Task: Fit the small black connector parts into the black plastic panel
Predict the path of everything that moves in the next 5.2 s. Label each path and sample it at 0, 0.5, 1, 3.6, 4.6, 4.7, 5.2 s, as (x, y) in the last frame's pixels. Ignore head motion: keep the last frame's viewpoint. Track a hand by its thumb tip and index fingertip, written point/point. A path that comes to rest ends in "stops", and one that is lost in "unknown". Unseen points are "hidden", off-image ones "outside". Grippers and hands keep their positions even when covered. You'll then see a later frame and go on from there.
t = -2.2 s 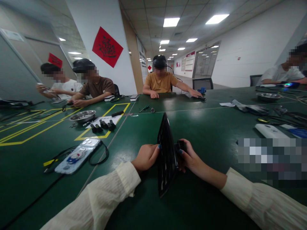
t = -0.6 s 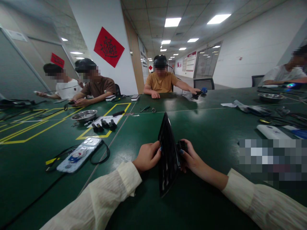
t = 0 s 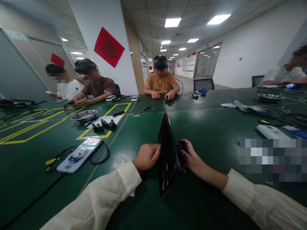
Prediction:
glossy black plastic panel: (168, 155) (168, 154) (168, 154) (152, 159) (153, 154) (152, 153) (158, 149)
small black connector part: (182, 153) (181, 153) (181, 153) (174, 147) (162, 137) (159, 138) (164, 136)
left hand: (161, 148)/(159, 155) (161, 150)/(158, 155) (161, 149)/(158, 154) (143, 134)/(143, 137) (134, 130)/(133, 139) stops
right hand: (179, 150)/(180, 143) (179, 150)/(180, 143) (179, 150)/(180, 143) (169, 154)/(173, 136) (153, 152)/(158, 130) (143, 176)/(138, 154) (144, 170)/(142, 155)

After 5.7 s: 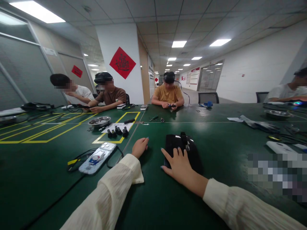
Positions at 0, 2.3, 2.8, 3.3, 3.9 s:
glossy black plastic panel: (183, 154) hidden (238, 136) stops
small black connector part: (185, 141) hidden hidden (212, 125) (153, 181)

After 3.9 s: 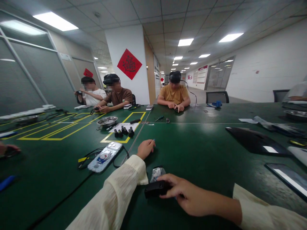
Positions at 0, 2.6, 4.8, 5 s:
glossy black plastic panel: (255, 141) (242, 126) (195, 173) (195, 173)
left hand: (154, 141)/(154, 147) (160, 145)/(158, 152) stops
right hand: (178, 198)/(157, 200) (232, 129)/(242, 122) (243, 140)/(247, 141) (239, 132)/(242, 138)

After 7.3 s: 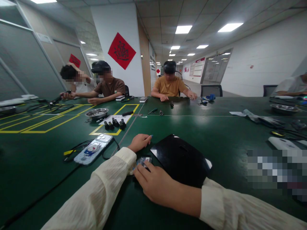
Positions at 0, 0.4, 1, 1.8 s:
small black connector part: (141, 167) (157, 146) (185, 139) (185, 141)
left hand: (152, 137)/(149, 145) (154, 145)/(148, 146) (158, 161)/(150, 150) (157, 161)/(150, 149)
right hand: (142, 186)/(134, 171) (161, 147)/(155, 139) (186, 133)/(180, 127) (184, 139)/(178, 135)

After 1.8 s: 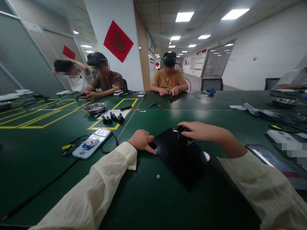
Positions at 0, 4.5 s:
glossy black plastic panel: (180, 157) (187, 141)
left hand: (156, 155)/(148, 143) (176, 164)/(160, 162)
right hand: (183, 133)/(177, 129) (192, 140)/(189, 137)

